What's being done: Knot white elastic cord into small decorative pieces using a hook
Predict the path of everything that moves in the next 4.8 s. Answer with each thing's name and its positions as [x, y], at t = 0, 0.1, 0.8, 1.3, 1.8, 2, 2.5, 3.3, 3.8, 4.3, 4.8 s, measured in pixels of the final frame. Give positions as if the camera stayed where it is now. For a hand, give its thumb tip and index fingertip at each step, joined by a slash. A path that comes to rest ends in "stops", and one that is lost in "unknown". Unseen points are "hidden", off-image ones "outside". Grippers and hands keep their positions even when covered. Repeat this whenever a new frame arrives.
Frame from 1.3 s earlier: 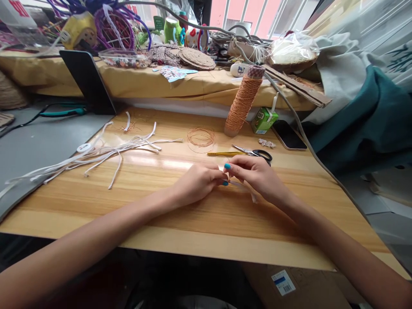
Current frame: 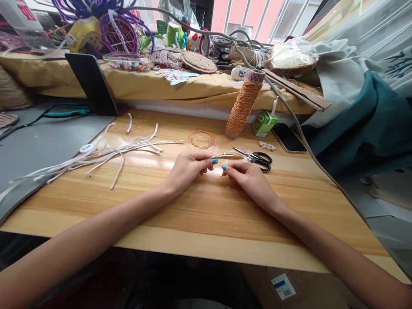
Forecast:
small folded white cord bundle: [229, 156] [230, 159] [239, 180] [228, 157] [235, 187] [244, 176] [241, 165] [236, 181] [224, 168] [243, 177] [238, 178]
left hand: [216, 162]/[217, 169] [214, 163]/[215, 171] [220, 174]/[227, 179] [217, 162]/[215, 171] [218, 177]/[226, 184] [220, 172]/[228, 176] [224, 167]/[229, 168] [220, 169]/[217, 177] [221, 171]/[219, 178] [219, 171]/[221, 164] [221, 166]/[221, 167]
right hand: [224, 168]/[224, 178] [222, 172]/[220, 180] [225, 168]/[225, 179] [228, 165]/[224, 174] [225, 170]/[225, 180] [225, 169]/[227, 179] [222, 168]/[223, 180] [224, 169]/[222, 173] [226, 168]/[221, 173] [228, 164]/[228, 170] [223, 166]/[223, 171]

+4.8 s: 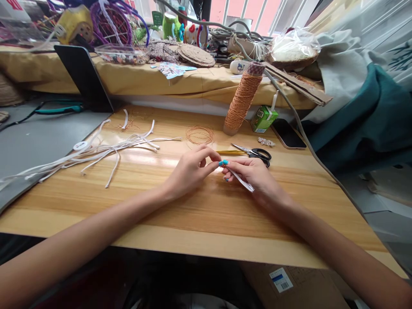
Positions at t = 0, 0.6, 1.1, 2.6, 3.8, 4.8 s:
small folded white cord bundle: [236, 175] [233, 175] [233, 176] [229, 176] [222, 178] [220, 179]
right hand: [222, 163]/[221, 168] [223, 160]/[219, 163] [224, 160]/[221, 160] [221, 160]/[221, 165] [219, 170]/[210, 164] [222, 168]/[217, 166]

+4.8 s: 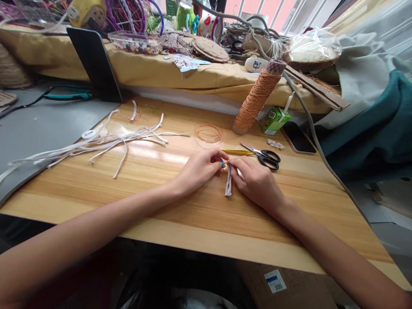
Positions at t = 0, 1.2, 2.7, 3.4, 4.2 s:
small folded white cord bundle: [229, 179] [229, 181] [231, 180] [233, 185] [230, 161]
left hand: [221, 164]/[230, 161] [217, 162]/[223, 161] [219, 163]/[226, 166] [219, 168]/[226, 176] [222, 157]/[226, 158]
right hand: [232, 167]/[227, 165] [237, 167]/[236, 173] [231, 167]/[227, 167] [232, 169]/[231, 172] [236, 163]/[229, 163]

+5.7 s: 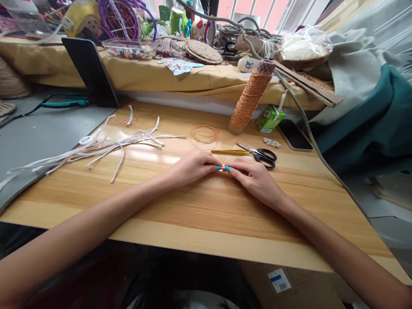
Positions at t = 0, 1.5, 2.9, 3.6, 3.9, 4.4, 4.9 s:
small folded white cord bundle: [223, 166] [228, 175] [224, 183] [223, 187] [220, 191] [230, 171] [214, 150]
left hand: [218, 167]/[224, 169] [217, 161]/[224, 168] [222, 170]/[217, 173] [222, 174]/[213, 184] [222, 174]/[215, 184] [232, 170]/[235, 175] [217, 150]/[218, 155]
right hand: [229, 169]/[218, 168] [229, 164]/[226, 167] [228, 174]/[229, 176] [228, 174]/[233, 184] [229, 174]/[233, 184] [243, 163]/[236, 155] [265, 162]/[260, 153]

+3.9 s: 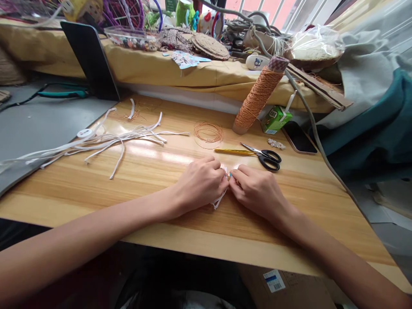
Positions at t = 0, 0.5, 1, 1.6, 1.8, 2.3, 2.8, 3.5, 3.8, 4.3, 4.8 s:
small folded white cord bundle: [223, 192] [235, 172] [220, 149] [224, 148] [225, 149] [222, 149] [226, 161] [222, 160] [223, 162] [222, 162] [223, 155]
black-handled scissors: [265, 156] [265, 156] [267, 159] [263, 159] [251, 168] [264, 185] [254, 188] [265, 185] [257, 183] [256, 179] [259, 186]
left hand: [226, 175]/[218, 184] [238, 171]/[240, 176] [223, 150]/[224, 155] [217, 144]/[221, 151] [213, 143]/[216, 153] [212, 142]/[216, 149] [217, 150]/[221, 157] [210, 150]/[218, 157] [210, 151]/[219, 158] [211, 150]/[218, 158] [214, 146]/[217, 154]
right hand: [233, 175]/[236, 186] [250, 164]/[242, 156] [270, 164]/[265, 154] [253, 164]/[247, 150] [247, 172]/[240, 159] [256, 200]/[238, 189] [240, 200]/[241, 198] [247, 198]/[245, 193] [239, 194]/[244, 193] [238, 184]/[248, 188] [241, 192]/[241, 191]

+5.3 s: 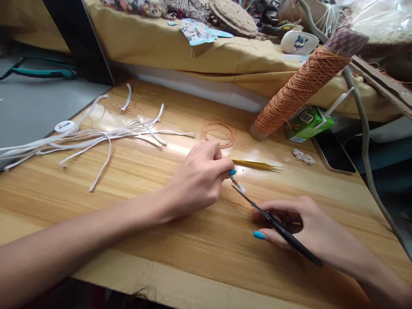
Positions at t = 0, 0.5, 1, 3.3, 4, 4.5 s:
right hand: [254, 231]/[252, 227] [250, 230]/[270, 241] [256, 225]/[256, 221] [254, 223]/[263, 225] [252, 229]/[259, 233] [250, 227]/[262, 234]

